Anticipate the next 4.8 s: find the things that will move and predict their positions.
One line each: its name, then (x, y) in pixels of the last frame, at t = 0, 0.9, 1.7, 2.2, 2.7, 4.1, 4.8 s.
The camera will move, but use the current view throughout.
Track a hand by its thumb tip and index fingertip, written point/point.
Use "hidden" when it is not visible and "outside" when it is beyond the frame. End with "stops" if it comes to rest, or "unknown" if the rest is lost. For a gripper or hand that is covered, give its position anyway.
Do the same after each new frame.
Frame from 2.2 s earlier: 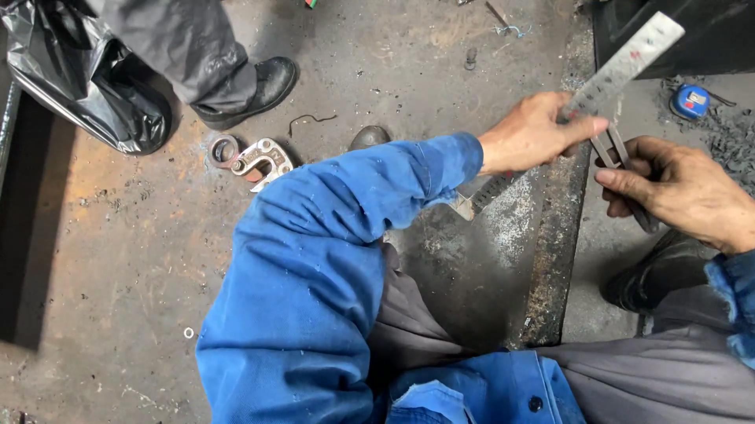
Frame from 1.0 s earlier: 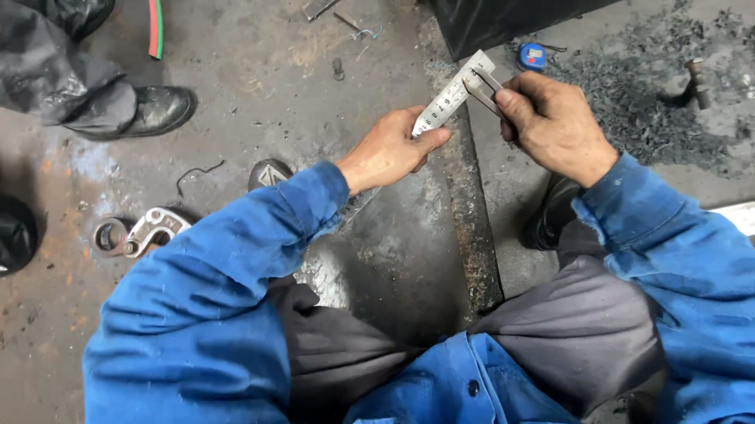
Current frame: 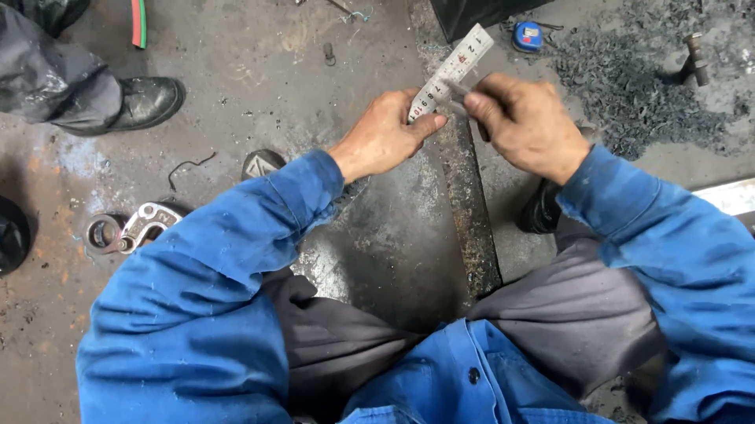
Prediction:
steel try square ruler: (413, 118) (419, 129) (399, 98) (399, 124) (401, 117) (413, 85) (399, 82)
metal dividers: (470, 104) (489, 61) (508, 89) (518, 103) (505, 109) (507, 104) (491, 103)
left hand: (443, 118)/(433, 117) (447, 137)/(443, 118) (431, 124)/(414, 119) (425, 132)/(412, 138) (423, 115)/(412, 133) (409, 77)/(417, 95) (437, 116)/(437, 120)
right hand: (473, 100)/(475, 101) (478, 82)/(511, 68) (601, 89)/(605, 85) (506, 126)/(525, 97) (495, 128)/(512, 94) (493, 119)/(499, 110) (475, 117)/(480, 114)

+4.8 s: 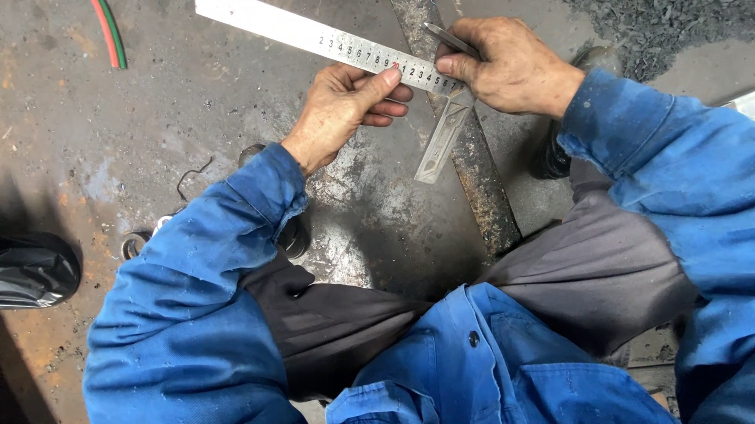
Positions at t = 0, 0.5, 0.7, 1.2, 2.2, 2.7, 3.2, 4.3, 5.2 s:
steel try square ruler: (344, 47) (331, 51) (344, 36) (405, 86) (399, 89) (399, 77) (387, 97) (380, 83) (378, 100)
metal dividers: (454, 42) (452, 47) (447, 45) (433, 9) outside outside (436, 61) (449, 47) (450, 60)
left hand: (391, 75)/(399, 78) (386, 77)/(394, 86) (392, 86)/(393, 99) (417, 137)/(411, 133) (395, 106)/(377, 128) (381, 103)/(380, 95) (383, 97)/(377, 116) (368, 82)/(354, 101) (363, 135)/(347, 117)
right hand: (438, 64)/(447, 57) (434, 68)/(440, 51) (430, 67)/(436, 52) (414, 36)/outside (453, 11)/outside (469, 6)/outside (432, 77)/(442, 55) (454, 66)/(451, 31) (458, 73)/(447, 42)

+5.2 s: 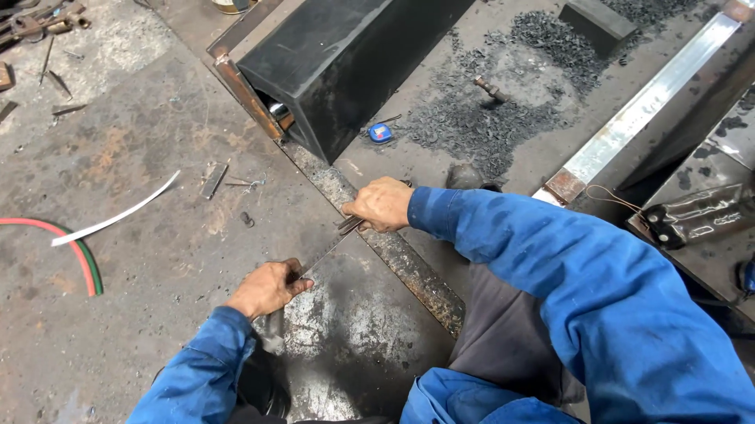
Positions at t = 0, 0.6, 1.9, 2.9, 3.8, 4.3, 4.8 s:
steel try square ruler: (316, 259) (320, 250) (324, 251) (328, 248) (327, 243) (321, 245) (314, 247)
metal dividers: (356, 221) (366, 224) (370, 227) (371, 221) (376, 224) (369, 216) (359, 213)
left hand: (311, 287)/(298, 277) (295, 284)/(288, 268) (296, 282)/(288, 270) (302, 269)/(292, 277) (293, 272)/(273, 260) (288, 282)/(278, 272) (294, 286)/(287, 279)
right hand: (364, 227)/(351, 212) (374, 226)/(372, 212) (377, 236)/(374, 220) (379, 226)/(379, 211) (388, 225)/(380, 213) (390, 214)/(375, 203) (369, 207)/(354, 199)

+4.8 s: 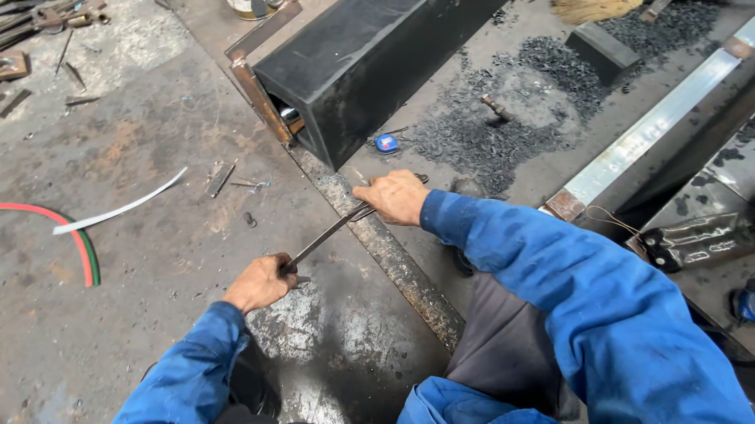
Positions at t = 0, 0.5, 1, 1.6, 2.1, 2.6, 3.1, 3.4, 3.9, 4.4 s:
steel try square ruler: (319, 243) (327, 253) (318, 223) (683, 283) outside (729, 329) (710, 303) (710, 303) hidden hidden
metal dividers: (367, 211) (365, 216) (356, 196) (691, 327) outside hidden hidden hidden hidden hidden
small blue tape measure with red and white label: (386, 144) (386, 144) (386, 144) (386, 144) (386, 144) (386, 144) (386, 144) (386, 144) (386, 144) (387, 161)
left hand: (298, 280)/(291, 273) (312, 270)/(300, 284) (321, 248)/(303, 236) (321, 240)/(308, 221) (388, 257)/(378, 238) (384, 265)/(372, 249) (376, 257)/(365, 241) (360, 260)/(348, 244) (324, 211)/(317, 195) (339, 89)/(339, 74)
right hand: (377, 205)/(362, 196) (379, 210)/(360, 197) (339, 220)/(346, 211) (661, 299)/(676, 312) outside outside outside (604, 339)/(605, 336) (446, 207)/(449, 198) (375, 188)/(377, 173)

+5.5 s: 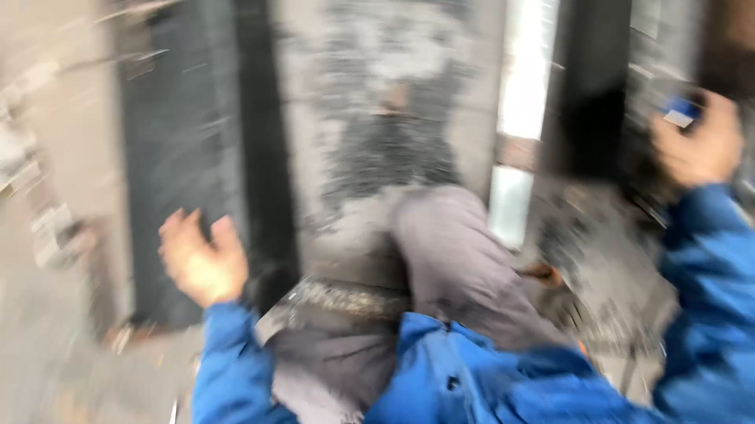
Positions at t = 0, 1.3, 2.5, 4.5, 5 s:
cross-shaped metal marking gauge: hidden (148, 60) (188, 99) hidden hidden
plastic-wrapped hoist remote control: (653, 122) (653, 122) hidden hidden (177, 312)
left hand: (224, 224)/(194, 216) (228, 244)/(204, 235) (215, 246)/(191, 239) (193, 241)/(173, 241) (217, 312)/(194, 282)
right hand: (660, 125)/(691, 101) (324, 253)/(317, 231) (213, 145)/(205, 130) unknown

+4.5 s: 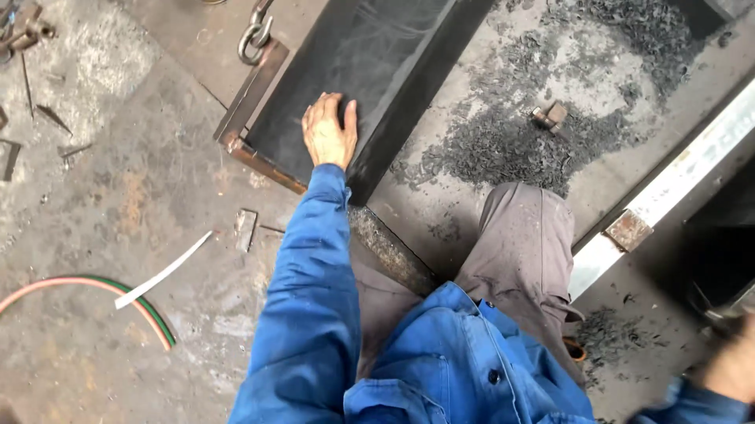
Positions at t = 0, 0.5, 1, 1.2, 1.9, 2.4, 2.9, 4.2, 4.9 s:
plastic-wrapped hoist remote control: hidden (273, 190) (189, 233) (172, 204) (180, 253) (199, 252) (201, 271) (220, 263) (222, 251)
left hand: (351, 104)/(337, 94) (376, 152)/(365, 123) (303, 122)/(279, 94) (277, 95)/(250, 71) (258, 90)/(226, 58) (252, 97)/(221, 63) (248, 106)/(218, 71) (243, 108)/(213, 70) (244, 106)/(211, 68)

